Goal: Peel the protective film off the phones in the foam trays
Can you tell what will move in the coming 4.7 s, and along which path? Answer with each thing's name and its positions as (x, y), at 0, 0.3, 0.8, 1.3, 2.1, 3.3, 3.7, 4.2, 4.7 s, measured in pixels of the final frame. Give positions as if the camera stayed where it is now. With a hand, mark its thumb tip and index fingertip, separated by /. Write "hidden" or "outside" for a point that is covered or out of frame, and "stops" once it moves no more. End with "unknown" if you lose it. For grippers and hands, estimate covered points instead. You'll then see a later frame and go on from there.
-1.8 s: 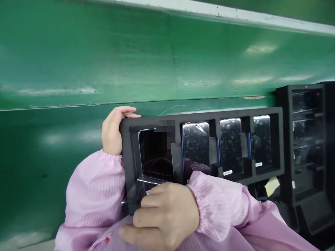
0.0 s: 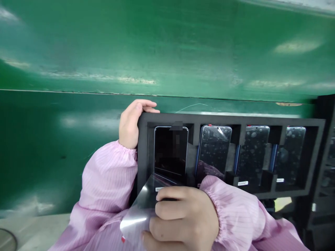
black foam tray with four phones: (231, 157) (232, 157) (237, 161) (240, 163) (239, 179) (241, 170) (244, 171) (234, 172) (221, 164)
clear protective film with red tab: (139, 213) (145, 214) (145, 212) (140, 204) (167, 162) stops
clear protective film with red tab: (214, 152) (214, 152) (214, 152) (214, 152) (214, 152) (219, 163) (225, 167) (225, 176) (216, 182)
left hand: (140, 100)/(155, 105) (136, 98)/(155, 105) (136, 99)/(155, 106) (136, 100)/(154, 106) (136, 104)/(149, 103) (136, 104)/(151, 103) (136, 104)/(151, 102) (140, 108)/(149, 102) (134, 106)/(141, 100)
right hand: (148, 245)/(146, 239) (145, 244)/(151, 248) (146, 247)/(154, 250) (158, 234)/(146, 233) (210, 142)/(213, 131) (243, 145)/(243, 150) (246, 144)/(253, 152) (226, 157)/(220, 154) (215, 157)/(214, 154)

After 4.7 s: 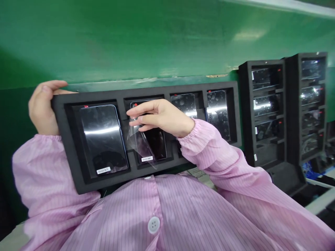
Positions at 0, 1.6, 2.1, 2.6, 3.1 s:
black foam tray with four phones: (160, 131) (80, 155) stops

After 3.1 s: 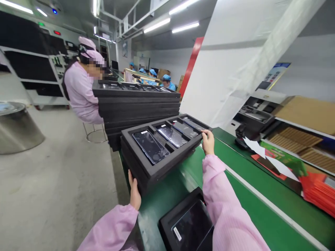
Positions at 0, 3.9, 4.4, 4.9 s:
short stack of black foam trays: (165, 150) (185, 152) (205, 151) (211, 150)
right hand: (204, 134)/(201, 133) (244, 202)/(231, 199) (241, 206)/(235, 204) (259, 208)/(265, 208)

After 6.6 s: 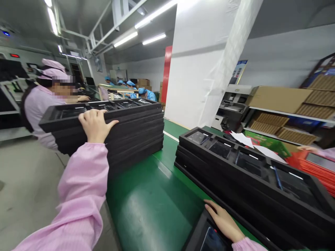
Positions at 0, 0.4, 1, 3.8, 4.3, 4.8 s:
pair of black foam trays with phones: (107, 113) (107, 112) (108, 114) hidden hidden (328, 197)

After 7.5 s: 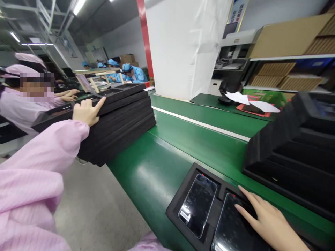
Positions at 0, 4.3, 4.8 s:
right hand: (237, 206)/(239, 188) outside outside

